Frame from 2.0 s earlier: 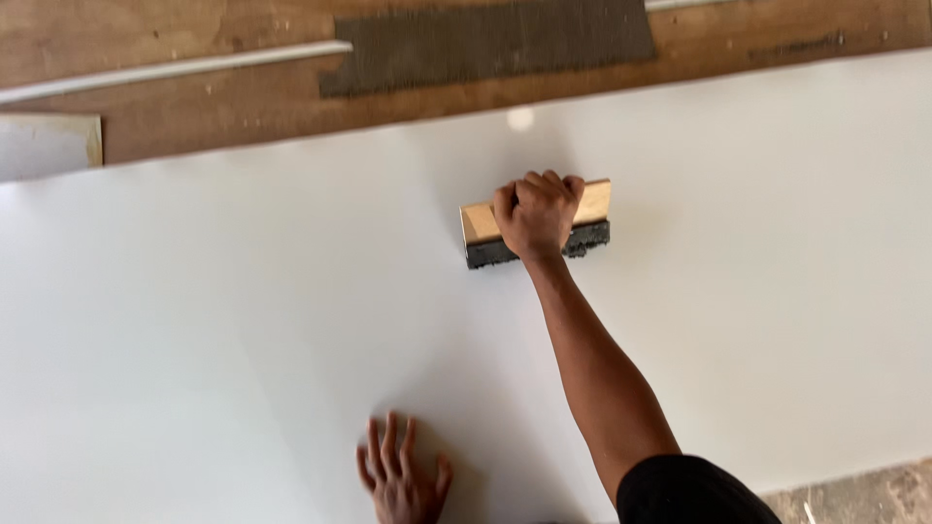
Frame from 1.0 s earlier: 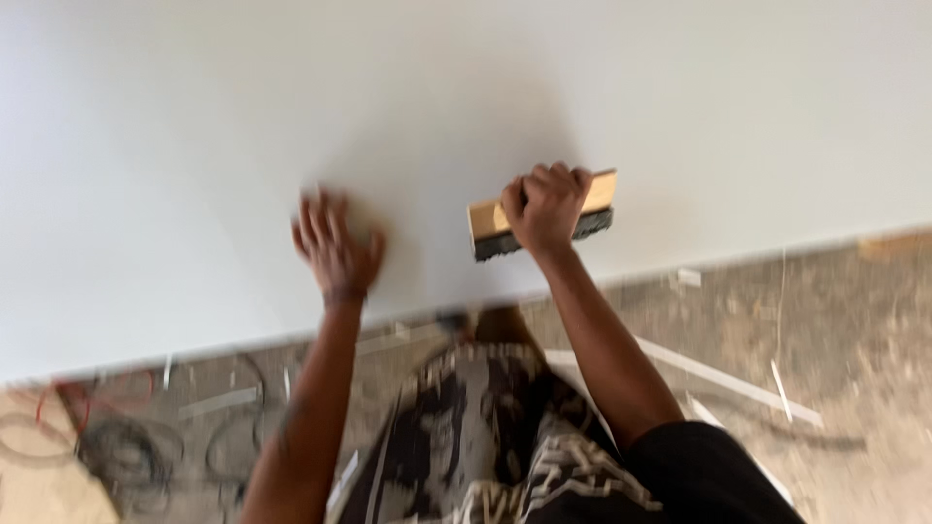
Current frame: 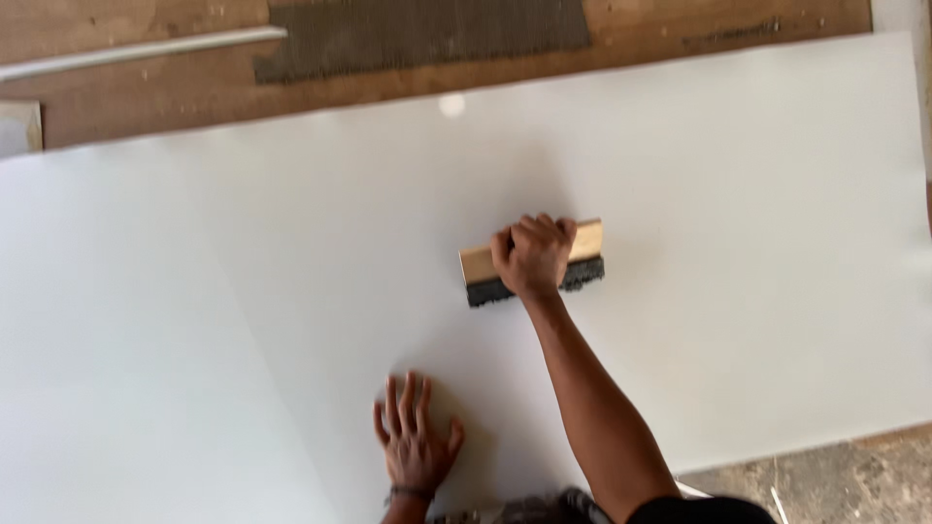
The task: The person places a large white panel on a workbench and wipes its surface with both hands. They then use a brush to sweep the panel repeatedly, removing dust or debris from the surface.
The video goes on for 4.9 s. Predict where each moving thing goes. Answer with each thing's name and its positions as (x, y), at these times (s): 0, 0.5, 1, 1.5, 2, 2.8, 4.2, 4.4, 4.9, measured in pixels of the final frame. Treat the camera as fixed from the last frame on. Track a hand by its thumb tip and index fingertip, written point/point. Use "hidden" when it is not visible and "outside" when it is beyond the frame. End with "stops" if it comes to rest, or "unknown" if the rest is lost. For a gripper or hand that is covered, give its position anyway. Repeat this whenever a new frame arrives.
wooden squeegee with black edge: (532, 262) (498, 49) (598, 354) (612, 472) (606, 259) (604, 34) (681, 207) (672, 80) (661, 7)
left hand: (454, 418)/(426, 379) (451, 410)/(423, 380) (456, 405)/(438, 372) (502, 405)/(482, 365) (507, 400)/(483, 361) (504, 390)/(482, 352) (602, 392)/(582, 347) (600, 390)/(579, 349) (595, 387)/(579, 345)
right hand: (509, 226)/(518, 254) (473, 0)/(479, 33) (575, 316)/(577, 344) (591, 431)/(590, 452) (586, 225)/(591, 249) outside/(586, 12) (660, 171)/(665, 197) (656, 37)/(658, 66) outside

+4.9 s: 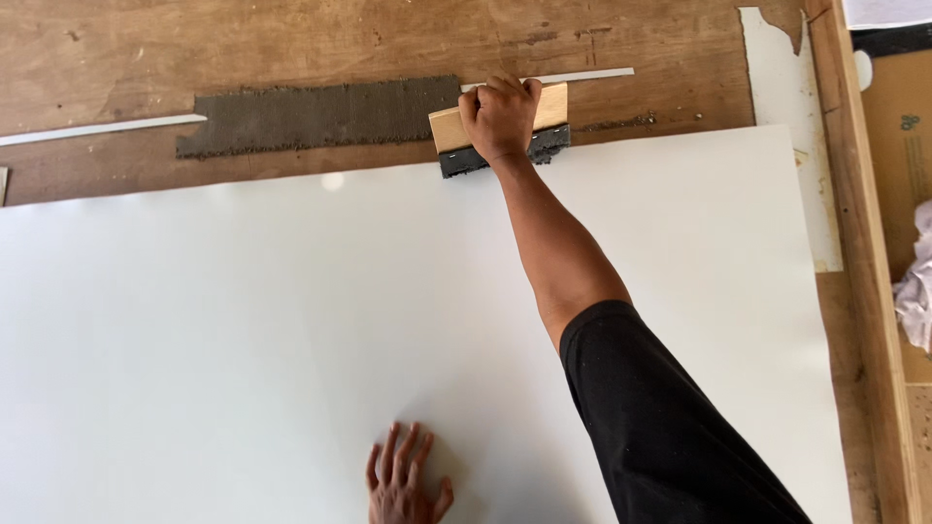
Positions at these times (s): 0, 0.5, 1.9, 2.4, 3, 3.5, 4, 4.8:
wooden squeegee with black edge: (499, 128) outside (618, 131) (632, 160) outside (687, 453) (686, 183) (731, 281)
left hand: (447, 476)/(430, 434) (457, 472)/(436, 437) (511, 488)/(506, 463) (524, 496)/(512, 456) (581, 481)/(569, 445) (592, 489)/(580, 446) (591, 473)/(571, 438) (588, 472)/(577, 436)
right hand: (476, 93)/(481, 112) (601, 496)/(599, 523) (603, 95)/(605, 119) (618, 114)/(616, 139) (669, 495)/(670, 515) (662, 413)/(662, 436) (670, 147)/(671, 169) (704, 247)/(705, 271)

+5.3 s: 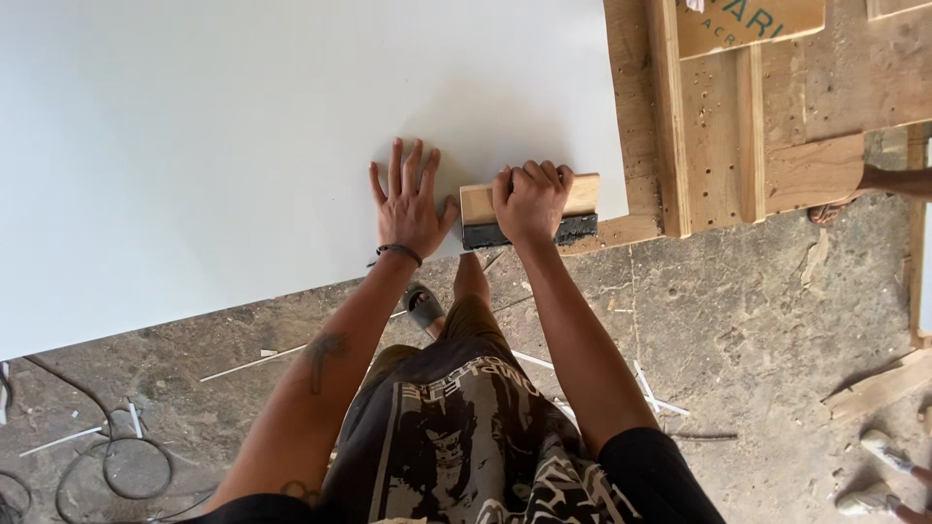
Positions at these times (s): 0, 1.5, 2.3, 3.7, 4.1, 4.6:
wooden squeegee with black edge: (530, 211) outside (591, 188) outside outside (596, 175)
left hand: (447, 204)/(436, 155) (437, 222)/(435, 199) (480, 184)/(469, 139) (481, 158)/(460, 134) (471, 170)/(460, 119) (453, 204)/(454, 160)
right hand: (507, 166)/(507, 195) outside (570, 145)/(569, 175) outside outside (577, 132)/(573, 159)

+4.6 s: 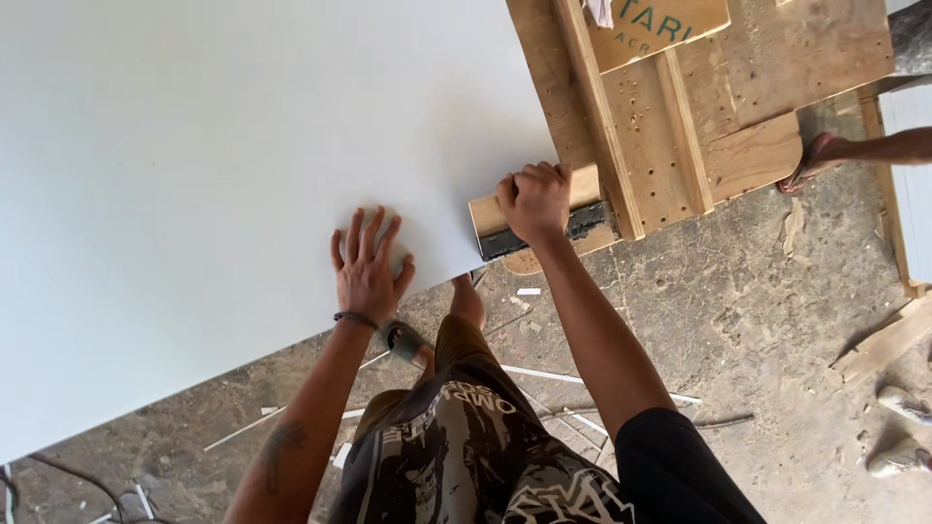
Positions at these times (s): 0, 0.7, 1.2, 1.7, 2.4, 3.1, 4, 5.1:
wooden squeegee with black edge: (537, 211) outside outside (257, 273) (49, 513) outside outside outside
left hand: (409, 258)/(401, 218) (409, 242)/(394, 206) (410, 250)/(396, 207) (344, 307)/(329, 291) outside outside outside outside
right hand: (512, 174)/(514, 200) outside outside (201, 279)/(224, 281) outside outside outside outside

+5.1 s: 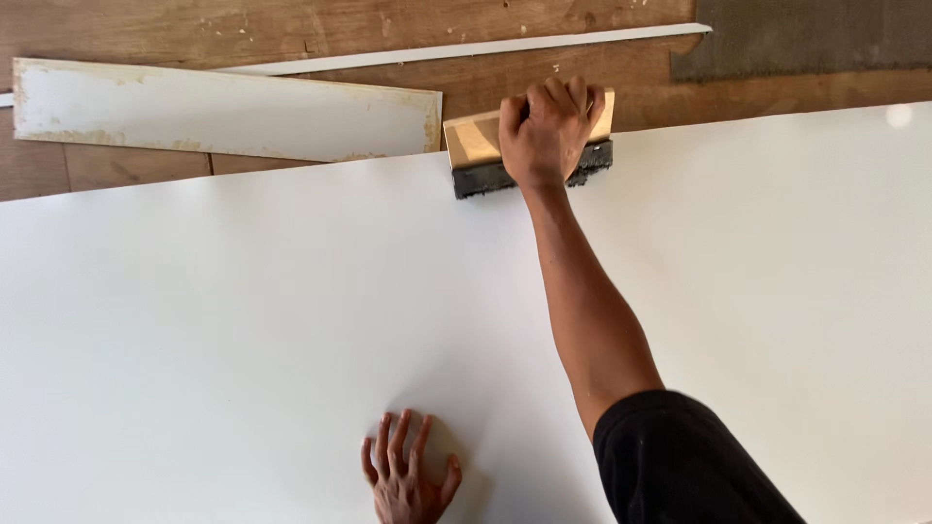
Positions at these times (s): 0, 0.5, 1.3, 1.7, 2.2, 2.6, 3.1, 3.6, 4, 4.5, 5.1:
wooden squeegee with black edge: (530, 143) (500, 114) (576, 342) (593, 267) (590, 30) (564, 48) (629, 408) (619, 362) (638, 25) outside (682, 386)
left hand: (452, 454)/(426, 418) (433, 418)/(416, 384) (494, 322)/(481, 281) (501, 351)/(502, 314) (500, 428)/(492, 399) (493, 413)/(478, 377) (532, 357)/(522, 319) (526, 374)/(523, 335) (518, 407)/(519, 376) (509, 398)/(506, 367) (569, 354)/(560, 317)
right hand: (527, 99)/(526, 120) (482, 67)/(497, 89) (560, 297)/(562, 317) (582, 220)/(583, 249) outside/(579, 7) outside/(553, 25) (613, 368)/(616, 390) (608, 324)/(604, 346) outside/(630, 1) outside (671, 343)/(667, 369)

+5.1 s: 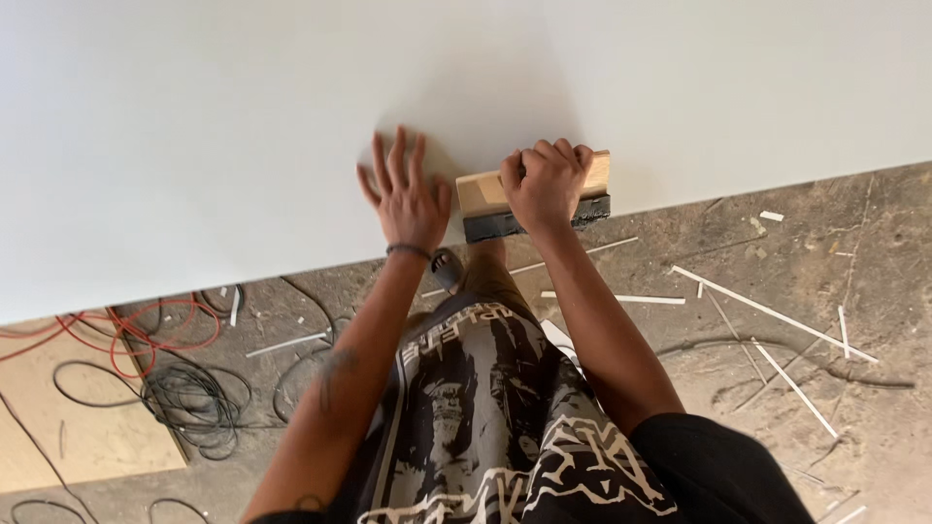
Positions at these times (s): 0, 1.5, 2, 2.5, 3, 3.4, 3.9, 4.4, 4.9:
wooden squeegee with black edge: (534, 195) outside (587, 206) (585, 141) outside outside (610, 24) (630, 110) outside
left hand: (440, 183)/(422, 139) (437, 178)/(431, 144) (457, 168)/(438, 128) (478, 153)/(487, 114) (491, 203)/(493, 175) (465, 209)/(467, 181) (447, 79)/(450, 42) (534, 93)/(530, 48) (560, 97)/(535, 32)
right hand: (520, 149)/(521, 180) outside (571, 162)/(571, 186) (574, 91)/(569, 125) outside outside outside/(596, 0) (618, 56)/(616, 89) outside

